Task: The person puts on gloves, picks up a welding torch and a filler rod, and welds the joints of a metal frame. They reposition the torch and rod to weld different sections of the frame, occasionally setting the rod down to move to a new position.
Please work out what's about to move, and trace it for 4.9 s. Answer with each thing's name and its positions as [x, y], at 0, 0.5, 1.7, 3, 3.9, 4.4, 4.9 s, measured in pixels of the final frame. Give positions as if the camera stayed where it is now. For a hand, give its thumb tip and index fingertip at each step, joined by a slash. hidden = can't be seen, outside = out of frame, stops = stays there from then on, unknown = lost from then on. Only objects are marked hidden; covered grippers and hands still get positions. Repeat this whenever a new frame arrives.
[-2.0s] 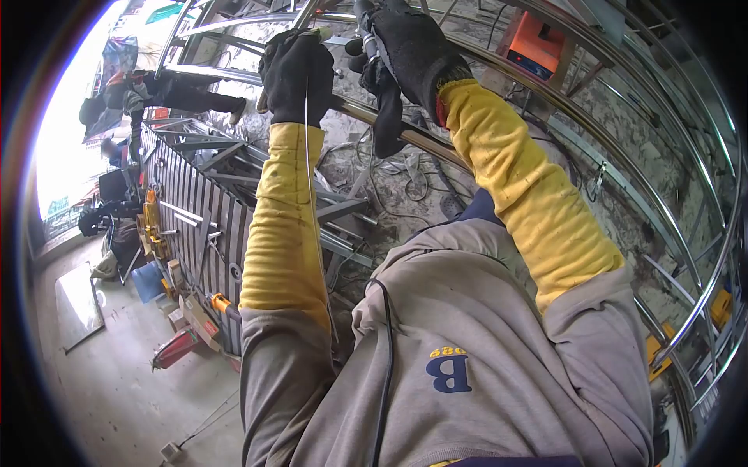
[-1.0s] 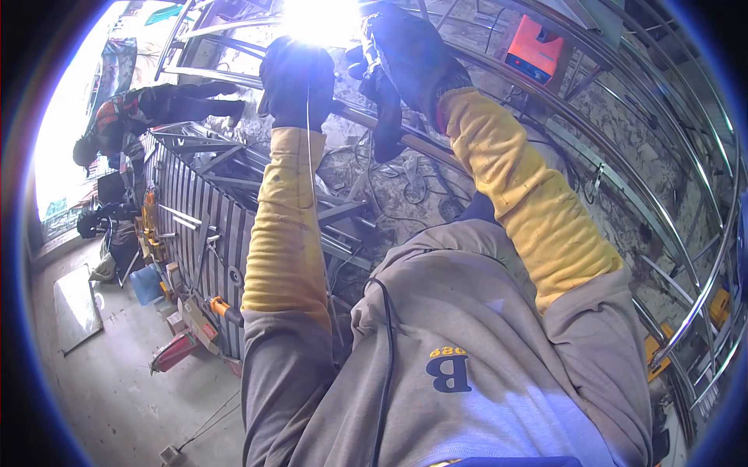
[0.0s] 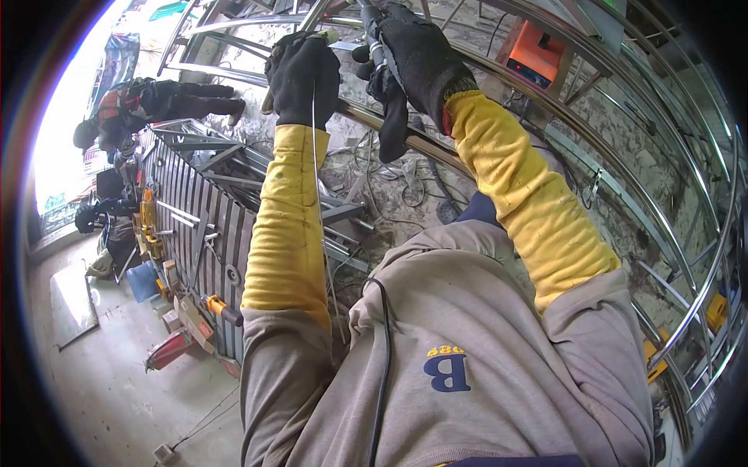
thin metal filler rod: [317, 180] [319, 182] [322, 184] [327, 186] stops
right hand: [371, 25]/[363, 15] [346, 13]/[341, 5] [367, 20]/[365, 14] [360, 38]/[363, 30] [361, 37]/[369, 37] [363, 36]/[366, 31] [367, 29]/[375, 22]

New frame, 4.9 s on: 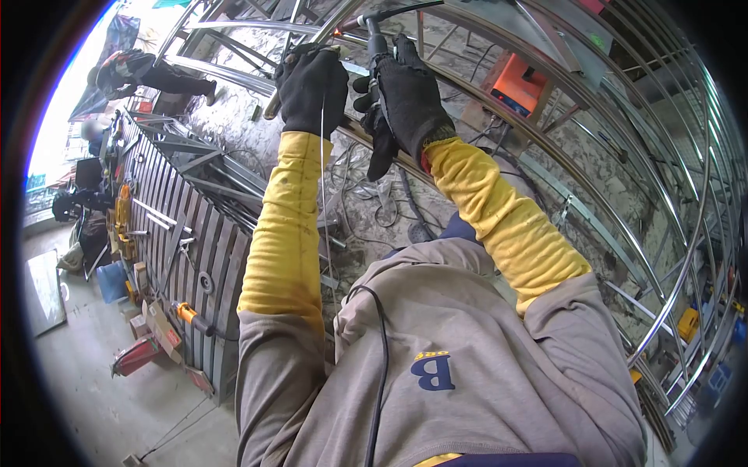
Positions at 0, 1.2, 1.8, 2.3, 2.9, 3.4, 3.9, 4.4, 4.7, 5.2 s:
black TIG welding torch: [378, 63] [378, 66] [376, 70] [377, 64] [405, 61] [410, 72] [390, 110] [389, 117] [380, 109] [384, 113]
thin metal filler rod: [324, 196] [321, 197] [324, 198] [273, 207] [212, 253] [263, 280] [264, 253] [274, 257] [269, 257] [264, 272]
left hand: [341, 67]/[339, 55] [340, 68]/[340, 55] [341, 68]/[337, 65] [315, 63]/[317, 58] [204, 139]/[199, 121] [254, 150]/[259, 129] [292, 140]/[299, 122] [294, 141]/[299, 131] [291, 138]/[296, 125] [284, 133]/[299, 113]
right hand: [382, 51]/[386, 44] [388, 55]/[384, 52] [379, 63]/[372, 49] [383, 49]/[385, 52] [429, 43]/[412, 45] [425, 50]/[414, 37] [401, 63]/[375, 76] [386, 76]/[366, 82] [385, 76]/[366, 68] [396, 78]/[379, 61]

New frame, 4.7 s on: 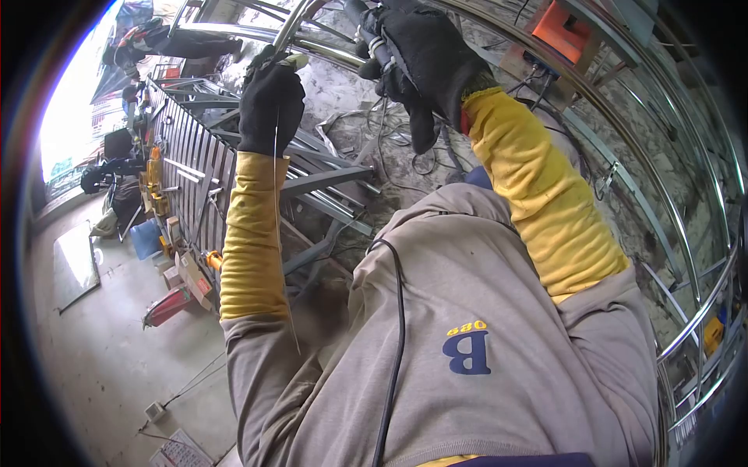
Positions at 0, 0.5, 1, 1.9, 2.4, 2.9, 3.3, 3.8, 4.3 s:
black TIG welding torch: [374, 40] [380, 44] [384, 51] [330, 107] [315, 110] [315, 112] [322, 112] [315, 104] [311, 102]
thin metal filler rod: [276, 201] [269, 217] [268, 207] [270, 183] [273, 185] [281, 188] stops
right hand: [370, 4]/[356, 1] [384, 4]/outside [376, 17]/outside [329, 83]/[342, 56] [308, 91]/[331, 61] [308, 92]/[328, 61] [310, 88]/[321, 64] [308, 103]/[317, 79] [302, 114]/[304, 81]

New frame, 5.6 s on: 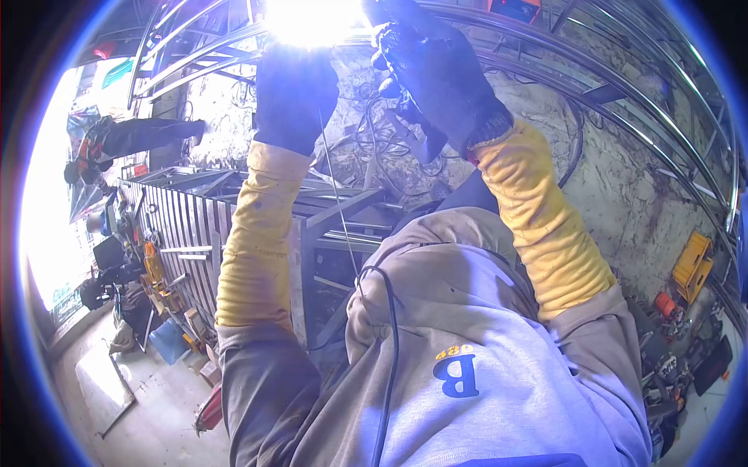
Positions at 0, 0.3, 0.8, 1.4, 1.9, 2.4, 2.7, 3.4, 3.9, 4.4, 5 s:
left hand: [321, 58]/[327, 45] [322, 55]/[325, 50] [320, 59]/[327, 40] [321, 59]/[328, 40] [320, 74]/[311, 61] [321, 57]/[328, 39] [319, 60]/[323, 44] [319, 53]/[327, 35] [320, 60]/[324, 41] [318, 57]/[327, 39] [319, 58]/[328, 37]
right hand: [385, 49]/[379, 26] [387, 73]/[375, 51] [382, 52]/[379, 30] [386, 24]/outside [388, 67]/[379, 57] [389, 31]/[396, 8] [388, 31]/[392, 6] [380, 46]/[377, 14] [384, 37]/[390, 9] [388, 26]/[389, 7] [389, 36]/[389, 6]

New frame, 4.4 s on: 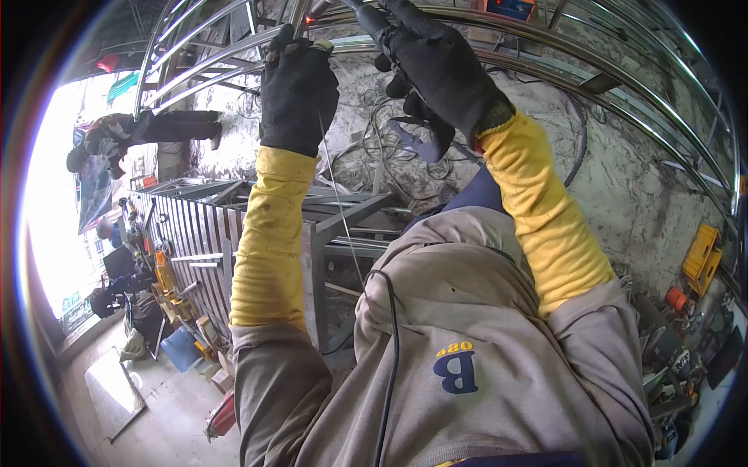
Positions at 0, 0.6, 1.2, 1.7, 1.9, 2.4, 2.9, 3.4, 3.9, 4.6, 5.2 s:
black TIG welding torch: [385, 37] [383, 39] [387, 37] [383, 41] [384, 44] [384, 42] [386, 43] [385, 56] [387, 56] [488, 16] [489, 4]
thin metal filler rod: [337, 196] [336, 196] [341, 196] [341, 195] [342, 196] [340, 195] [341, 197] [344, 196] [286, 208] [231, 306] [304, 277]
left hand: [321, 64]/[328, 46] [321, 65]/[329, 44] [321, 63]/[329, 45] [321, 62]/[328, 42] [321, 77]/[323, 63] [319, 65]/[327, 43] [321, 65]/[326, 46] [324, 63]/[322, 63] [315, 69]/[312, 58] [259, 221]/[263, 213] [274, 199]/[271, 188]
right hand: [385, 31]/[385, 13] [386, 40]/[385, 12] [393, 34]/[389, 7] [391, 47]/[388, 25] [398, 64]/[385, 35] [388, 37]/[398, 15] [387, 42]/[393, 18] [386, 69]/[382, 16] [388, 61]/[381, 16] outside outside

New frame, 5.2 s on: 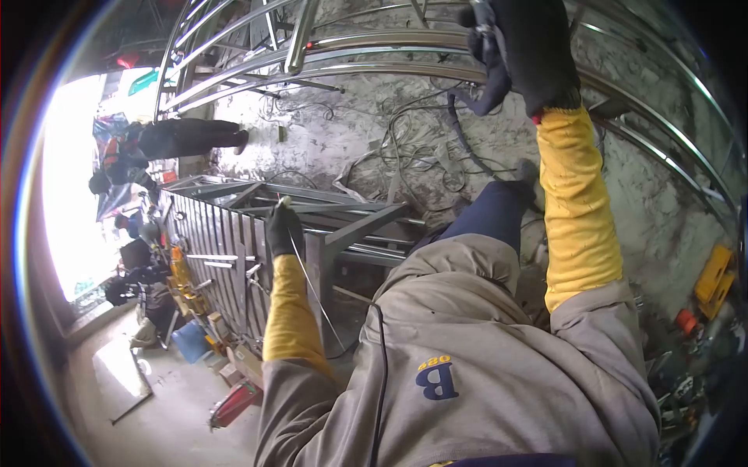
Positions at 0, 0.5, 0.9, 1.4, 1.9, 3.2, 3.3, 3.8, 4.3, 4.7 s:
black TIG welding torch: [487, 29] outside outside outside outside [372, 206] [374, 217] [244, 274] [102, 237] [170, 149]
thin metal filler rod: [312, 286] [315, 275] [319, 269] [305, 267] [285, 243] hidden hidden hidden hidden [242, 170]
left hand: [287, 210]/[284, 199] [309, 204]/[308, 193] [296, 214]/[288, 198] [288, 213]/[283, 199] [285, 202]/[286, 190] [386, 212]/[388, 202] [390, 220]/[392, 210] [267, 286]/[265, 270] [106, 246]/[110, 224] [162, 158]/[172, 140]
right hand: outside outside outside outside outside [359, 273]/[352, 260] [360, 273]/[343, 259] unknown

